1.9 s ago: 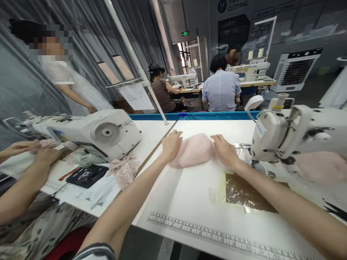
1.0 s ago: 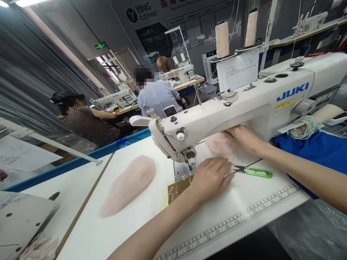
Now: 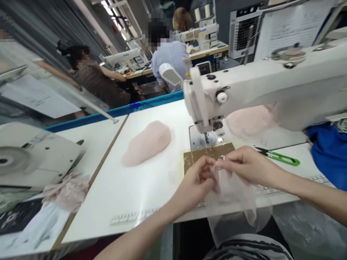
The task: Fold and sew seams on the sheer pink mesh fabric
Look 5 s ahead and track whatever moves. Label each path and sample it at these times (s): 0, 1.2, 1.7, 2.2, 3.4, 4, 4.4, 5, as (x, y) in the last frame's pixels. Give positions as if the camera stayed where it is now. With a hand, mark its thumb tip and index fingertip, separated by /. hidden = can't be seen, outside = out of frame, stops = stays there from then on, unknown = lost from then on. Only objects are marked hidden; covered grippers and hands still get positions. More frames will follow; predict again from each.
sheer pink mesh fabric piece: (236, 199) (212, 175) (213, 172) (213, 172) (214, 181) (218, 176) (215, 165) (214, 163)
left hand: (215, 182)/(219, 170) (204, 155)/(208, 155) (203, 155)/(206, 153) (204, 154)/(207, 155) (209, 160)/(210, 161) (205, 159)/(207, 154) (209, 158)/(211, 150) (208, 154)/(210, 146)
right hand: (215, 167)/(233, 181) (210, 153)/(210, 156) (212, 152)/(208, 151) (212, 153)/(209, 153) (221, 167)/(214, 172) (212, 150)/(210, 152) (215, 144)/(216, 140) (213, 149)/(213, 142)

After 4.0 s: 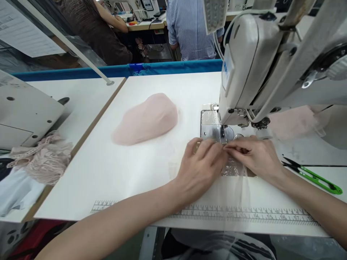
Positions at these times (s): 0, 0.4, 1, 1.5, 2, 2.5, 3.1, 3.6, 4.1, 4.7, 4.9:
sheer pink mesh fabric piece: (233, 184) (232, 168) (230, 165) (231, 162) (231, 161) (227, 154) (228, 155) (228, 148) (227, 162) (226, 156) (225, 153)
left hand: (221, 158)/(225, 152) (225, 158)/(229, 148) (225, 153)/(228, 142) (226, 154)/(227, 142) (226, 152)/(227, 140) (210, 173)/(218, 176) (219, 162)/(226, 140) (227, 155)/(209, 163) (222, 167)/(230, 161) (216, 162)/(228, 153) (214, 154)/(227, 146)
right hand: (229, 148)/(226, 149) (237, 142)/(237, 136) (232, 147)/(231, 137) (234, 147)/(231, 137) (235, 145)/(232, 135) (241, 165)/(238, 170) (247, 156)/(235, 160) (248, 147)/(235, 148) (242, 161)/(233, 165) (243, 155)/(231, 158) (242, 149)/(232, 152)

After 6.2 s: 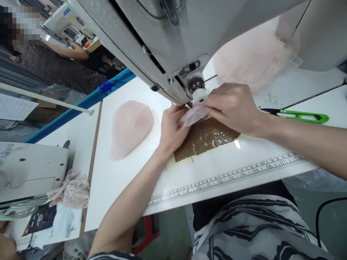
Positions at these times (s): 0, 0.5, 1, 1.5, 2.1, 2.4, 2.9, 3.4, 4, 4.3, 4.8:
sheer pink mesh fabric piece: (194, 116) (194, 117) (193, 118) (193, 130) (198, 132) (197, 131) (197, 129) (194, 122) (193, 123) (193, 121) (194, 120)
left hand: (194, 114)/(193, 120) (195, 115)/(194, 119) (198, 118)/(194, 121) (197, 131)/(199, 135) (197, 150)/(202, 135) (195, 148)/(202, 134) (192, 137)/(199, 124) (192, 133)/(198, 124) (191, 133)/(196, 125) (191, 131)/(196, 123) (191, 127)/(196, 119)
right hand: (199, 103)/(199, 107) (198, 103)/(200, 107) (198, 105)/(202, 109) (202, 122)/(203, 124) (208, 130)/(203, 135) (208, 130)/(203, 134) (208, 121)/(202, 126) (204, 121)/(199, 122) (206, 123)/(200, 126) (204, 122)/(200, 124) (206, 117)/(199, 120)

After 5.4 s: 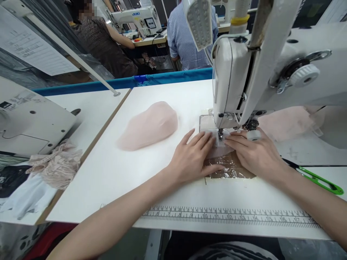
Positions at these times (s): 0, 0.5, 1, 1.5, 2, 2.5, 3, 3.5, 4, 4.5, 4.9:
sheer pink mesh fabric piece: (219, 147) (218, 159) (224, 158) (223, 158) (223, 155) (222, 153) (222, 151) (221, 149) (219, 144) (218, 140) (218, 137)
left hand: (226, 168)/(217, 140) (214, 148)/(219, 145) (222, 159)/(222, 146) (223, 160)/(222, 146) (222, 157)/(222, 142) (217, 161)/(220, 157) (217, 164)/(222, 155) (215, 157)/(221, 148) (215, 159)/(222, 150) (220, 163)/(223, 152) (222, 161)/(220, 147)
right hand: (240, 144)/(227, 141) (240, 154)/(222, 151) (232, 149)/(226, 141) (230, 149)/(227, 137) (230, 150)/(227, 137) (227, 187)/(224, 155) (235, 164)/(224, 163) (236, 157)/(224, 156) (235, 158)/(223, 153) (232, 159)/(225, 154) (229, 155)/(225, 150)

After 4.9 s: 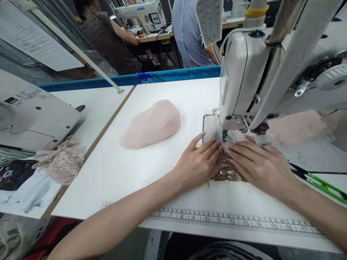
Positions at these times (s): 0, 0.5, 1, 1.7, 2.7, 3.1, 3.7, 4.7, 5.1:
sheer pink mesh fabric piece: (222, 139) (221, 135) (220, 130) (196, 157) (208, 172) (212, 179) (205, 187) (214, 181) (214, 190)
left hand: (226, 164)/(224, 149) (226, 161)/(223, 145) (224, 153)/(221, 136) (222, 177)/(233, 171) (209, 159)/(208, 163) (222, 174)/(219, 168) (216, 171)/(215, 166) (220, 153)/(221, 157) (229, 167)/(211, 171)
right hand: (233, 158)/(229, 152) (232, 155)/(229, 148) (233, 152)/(229, 141) (238, 155)/(228, 149) (230, 165)/(226, 171) (229, 163)/(229, 168) (225, 175)/(230, 171) (228, 162)/(231, 157) (226, 165)/(227, 163)

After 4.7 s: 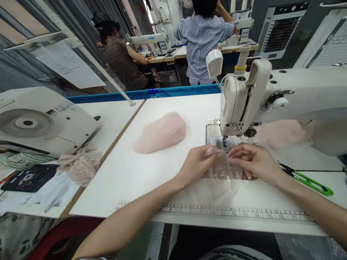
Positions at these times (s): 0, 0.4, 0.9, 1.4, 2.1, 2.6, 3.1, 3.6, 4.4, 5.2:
sheer pink mesh fabric piece: (218, 177) (218, 184) (215, 181) (215, 185) (215, 187) (219, 182) stops
left hand: (222, 153)/(223, 157) (230, 164)/(215, 168) (225, 169)/(216, 166) (221, 170)/(227, 169) (220, 162)/(224, 159) (220, 160)/(223, 160) (218, 161)/(222, 160) (223, 166)/(224, 170) (214, 161)/(226, 156) (217, 162)/(223, 162)
right hand: (228, 160)/(231, 157) (227, 162)/(228, 163) (224, 168)/(228, 172) (224, 166)/(229, 170) (227, 161)/(228, 164) (233, 164)/(227, 159) (232, 163)/(227, 162) (232, 163)/(227, 166) (232, 163)/(224, 159) (230, 162)/(225, 164)

